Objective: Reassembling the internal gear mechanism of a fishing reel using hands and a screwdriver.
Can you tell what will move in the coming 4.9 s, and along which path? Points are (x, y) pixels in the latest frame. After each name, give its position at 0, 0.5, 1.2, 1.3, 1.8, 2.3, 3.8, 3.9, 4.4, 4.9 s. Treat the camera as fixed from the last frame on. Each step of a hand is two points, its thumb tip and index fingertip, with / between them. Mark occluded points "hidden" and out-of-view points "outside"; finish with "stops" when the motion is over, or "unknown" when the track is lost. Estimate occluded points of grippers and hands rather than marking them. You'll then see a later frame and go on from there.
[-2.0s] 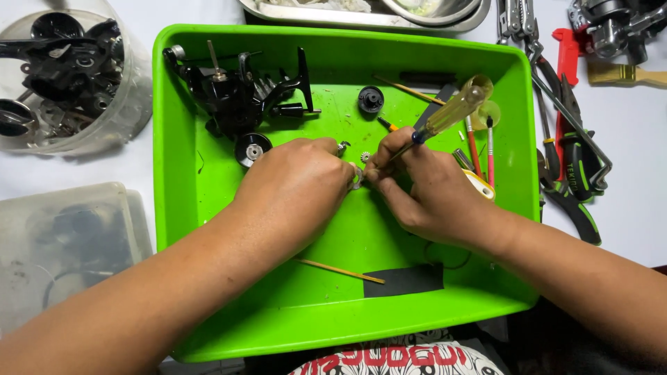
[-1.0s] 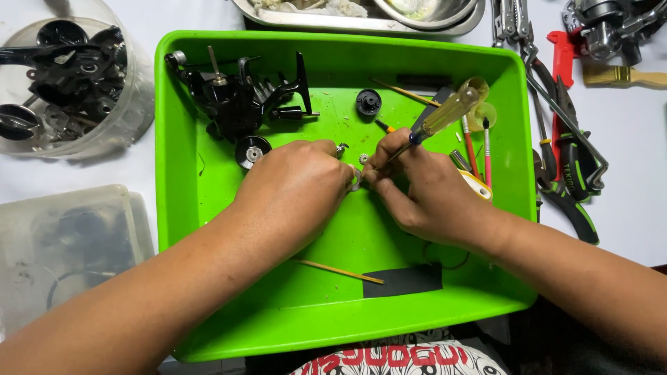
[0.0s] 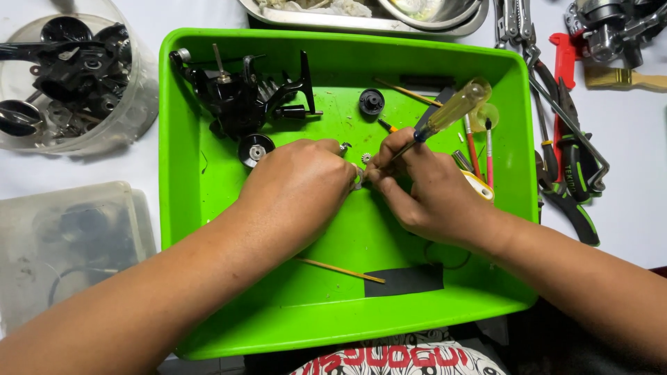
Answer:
left hand: (350, 167)/(334, 174) (346, 170)/(332, 178) (342, 167)/(335, 176) (342, 166)/(336, 174) (341, 169)/(333, 178) (337, 169)/(330, 181) (346, 187)/(340, 186) stops

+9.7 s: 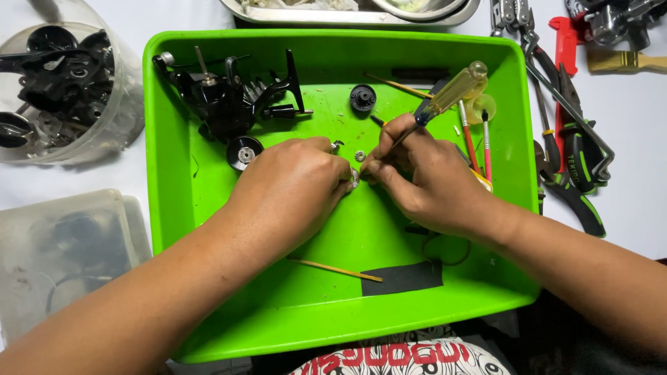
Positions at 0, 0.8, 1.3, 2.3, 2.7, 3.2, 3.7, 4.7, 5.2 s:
screwdriver with clear yellow handle: (430, 111) (429, 116) (429, 109) (427, 111) (427, 111) (429, 119) (475, 96) (544, 92) (529, 71)
left hand: (336, 185)/(335, 185) (338, 186)/(334, 186) (337, 186)/(337, 186) (338, 187)/(333, 187) (339, 185)/(331, 188) (340, 183)/(332, 186) (344, 181)/(340, 185) (358, 186)/(336, 176) (340, 183)/(323, 181)
right hand: (374, 166)/(379, 154) (374, 170)/(377, 158) (370, 165)/(375, 154) (370, 168)/(376, 155) (369, 170)/(374, 156) (370, 170)/(375, 158) (386, 147)/(401, 133) (423, 133)/(456, 121) (409, 145)/(442, 124)

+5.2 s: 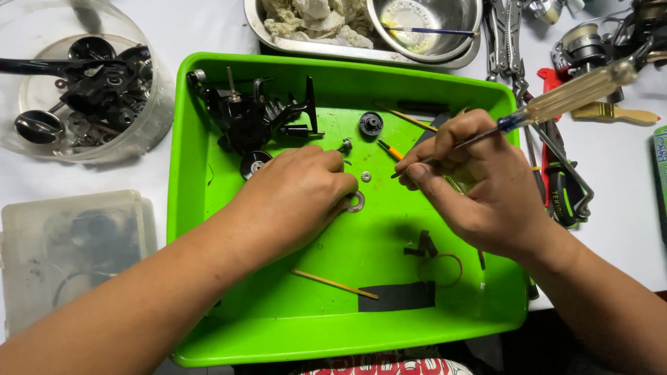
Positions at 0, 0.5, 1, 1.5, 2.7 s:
screwdriver with clear yellow handle: (523, 117) (457, 147) (447, 150) (436, 144) (427, 142)
left hand: (346, 201)/(330, 199) (353, 213)/(333, 201) stops
right hand: (415, 172)/(446, 155) (387, 195)/(403, 180) (386, 192)/(397, 180) (377, 190)/(388, 183) (377, 189)/(380, 183)

